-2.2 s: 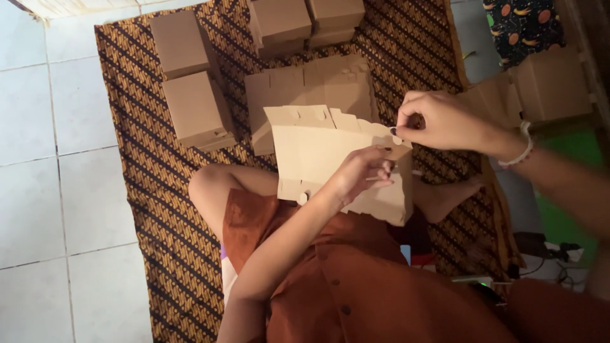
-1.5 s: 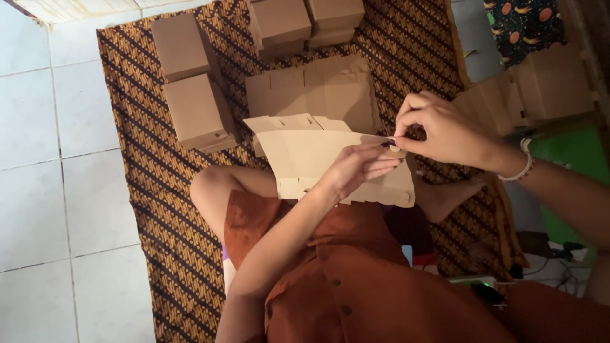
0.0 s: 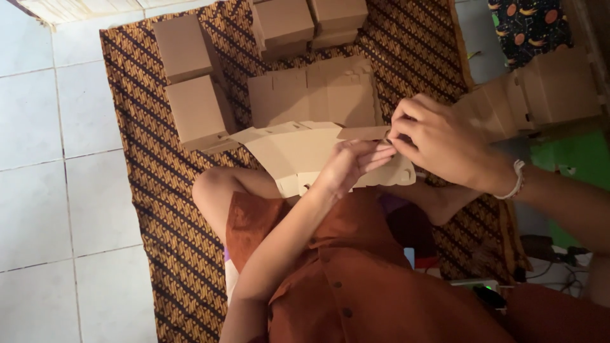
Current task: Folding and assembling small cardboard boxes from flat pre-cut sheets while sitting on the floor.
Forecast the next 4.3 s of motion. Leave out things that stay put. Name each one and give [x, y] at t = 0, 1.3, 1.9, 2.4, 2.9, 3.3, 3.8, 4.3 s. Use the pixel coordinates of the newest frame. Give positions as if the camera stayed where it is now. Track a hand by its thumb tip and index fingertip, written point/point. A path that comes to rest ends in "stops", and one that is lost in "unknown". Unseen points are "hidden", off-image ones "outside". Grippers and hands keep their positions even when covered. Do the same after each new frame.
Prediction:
pre-cut brown cardboard box blank: [329, 157] [359, 129] [360, 129] [361, 129] [349, 129] [346, 126] [366, 130] [357, 119]
left hand: [373, 144]/[383, 145] [385, 147]/[391, 138] [385, 155]/[394, 142] [390, 157]/[397, 147] [392, 160]/[389, 151] [390, 160]/[380, 154] [372, 154]/[384, 146] [324, 148]/[319, 164]
right hand: [396, 138]/[406, 141] [442, 166]/[436, 140] [427, 162]/[455, 130] [431, 152]/[442, 117] [419, 142]/[417, 135] [413, 135]/[411, 126] [467, 149]/[475, 137] [412, 135]/[429, 108]

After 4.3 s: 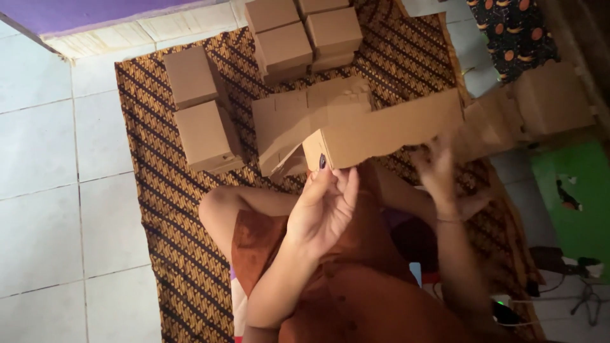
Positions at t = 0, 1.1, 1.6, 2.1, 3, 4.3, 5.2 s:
pre-cut brown cardboard box blank: [357, 136] [337, 137] [337, 139] [330, 152] [328, 165] [330, 162] [315, 146]
left hand: [324, 164]/[320, 179] [357, 165]/[341, 148] [359, 149]/[353, 150] [366, 166]/[359, 159] [348, 180]/[359, 161] [379, 182]/[361, 172] [334, 152]/[323, 151]
right hand: [414, 150]/[428, 124] [419, 133]/[420, 137] [410, 140]/[410, 137] [409, 135]/[412, 142] [385, 145]/[389, 151] [381, 154]/[386, 160] [343, 209]/[341, 161]

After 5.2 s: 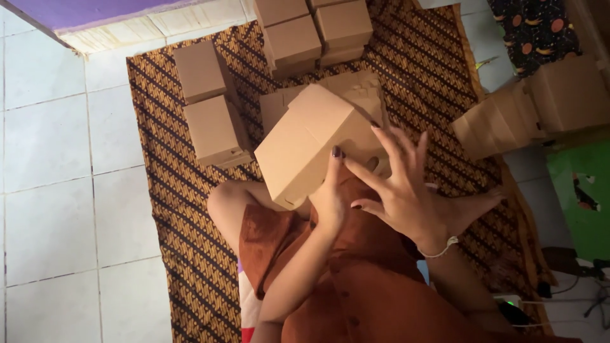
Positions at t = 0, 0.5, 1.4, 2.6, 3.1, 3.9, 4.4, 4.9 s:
pre-cut brown cardboard box blank: [319, 143] [346, 160] [326, 153] [307, 153] [309, 157] [315, 154] [327, 155] [325, 152]
left hand: [339, 149]/[328, 147] [264, 174]/[272, 151] [283, 178]/[297, 159] [336, 147]/[339, 153] [351, 165]/[352, 152] [348, 156]/[351, 155] [338, 155]/[341, 142] [332, 153]/[333, 138]
right hand: [347, 206]/[345, 158] [417, 175]/[420, 166] [394, 134]/[388, 129] [363, 158]/[361, 151] [357, 134]/[354, 137] [348, 131]/[348, 134] [348, 136]/[352, 139] [348, 138]/[355, 140]

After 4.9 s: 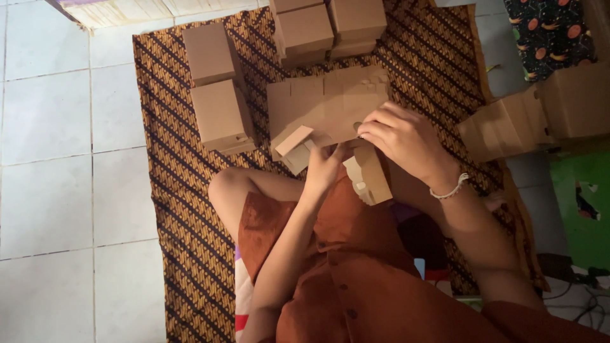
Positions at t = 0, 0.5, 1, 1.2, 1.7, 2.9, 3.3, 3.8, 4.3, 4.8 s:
pre-cut brown cardboard box blank: [334, 143] [331, 139] [330, 137] [330, 137] [328, 133] [325, 138] [325, 138] [323, 128] [326, 129] [350, 157]
left hand: [340, 145]/[341, 130] [344, 137]/[354, 138] [339, 140]/[346, 147] [341, 137]/[348, 148] [342, 135]/[351, 134] [346, 143]/[349, 147] [348, 140]/[351, 142] [342, 137]/[336, 126] [356, 157]/[358, 153] [349, 150]/[355, 153]
right hand: [360, 130]/[367, 133] [357, 124]/[368, 130] [351, 122]/[368, 130] [349, 127]/[364, 130] [354, 118]/[373, 131] [355, 128]/[359, 130] [358, 131]/[356, 132] [362, 148]/[343, 136] [347, 148]/[337, 130] [374, 136]/[371, 132]

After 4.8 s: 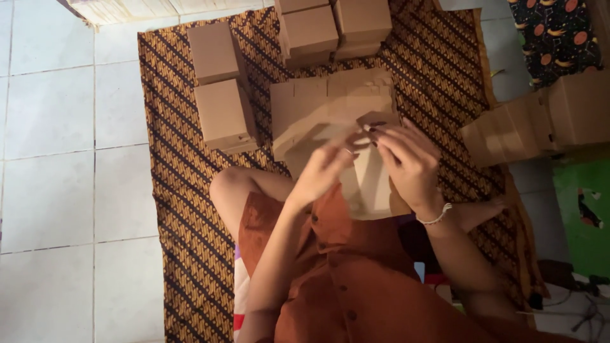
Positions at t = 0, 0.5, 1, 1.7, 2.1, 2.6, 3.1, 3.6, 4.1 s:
pre-cut brown cardboard box blank: [353, 157] [356, 152] [363, 149] [352, 143] [355, 143] [353, 143] [347, 139] [347, 134] [342, 129]
left hand: [352, 150]/[358, 153] [329, 130]/[333, 142] [331, 133]/[333, 132] [354, 145]/[357, 137] [359, 148]/[364, 136] [363, 149]/[362, 138] [361, 147]/[363, 142] [357, 148]/[355, 132] [350, 149]/[345, 126]
right hand: [377, 137]/[374, 132] [385, 139]/[379, 136] [393, 132]/[384, 129] [380, 130]/[380, 133] [381, 129]/[383, 133] [382, 131]/[382, 133] [375, 137]/[373, 136] [374, 136]/[373, 136] [358, 149]/[349, 137]

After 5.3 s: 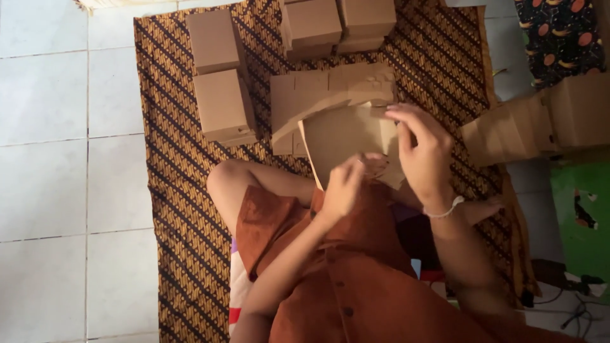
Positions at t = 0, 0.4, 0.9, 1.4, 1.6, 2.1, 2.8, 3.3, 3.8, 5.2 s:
left hand: [367, 158]/[374, 168] [341, 135]/[347, 145] [342, 135]/[347, 147] [370, 149]/[370, 152] [372, 151]/[366, 148] [378, 159]/[363, 158] [367, 151]/[358, 150] [367, 155]/[361, 149] [368, 160]/[367, 155] [369, 146]/[348, 133]
right hand: [401, 118]/[387, 113] [383, 152]/[375, 157] [385, 164]/[378, 168] [378, 144]/[379, 137] [374, 151]/[374, 147] [376, 150]/[374, 151] [376, 150]/[377, 150] [379, 145]/[379, 143] [386, 138]/[385, 137] [385, 127]/[388, 129]

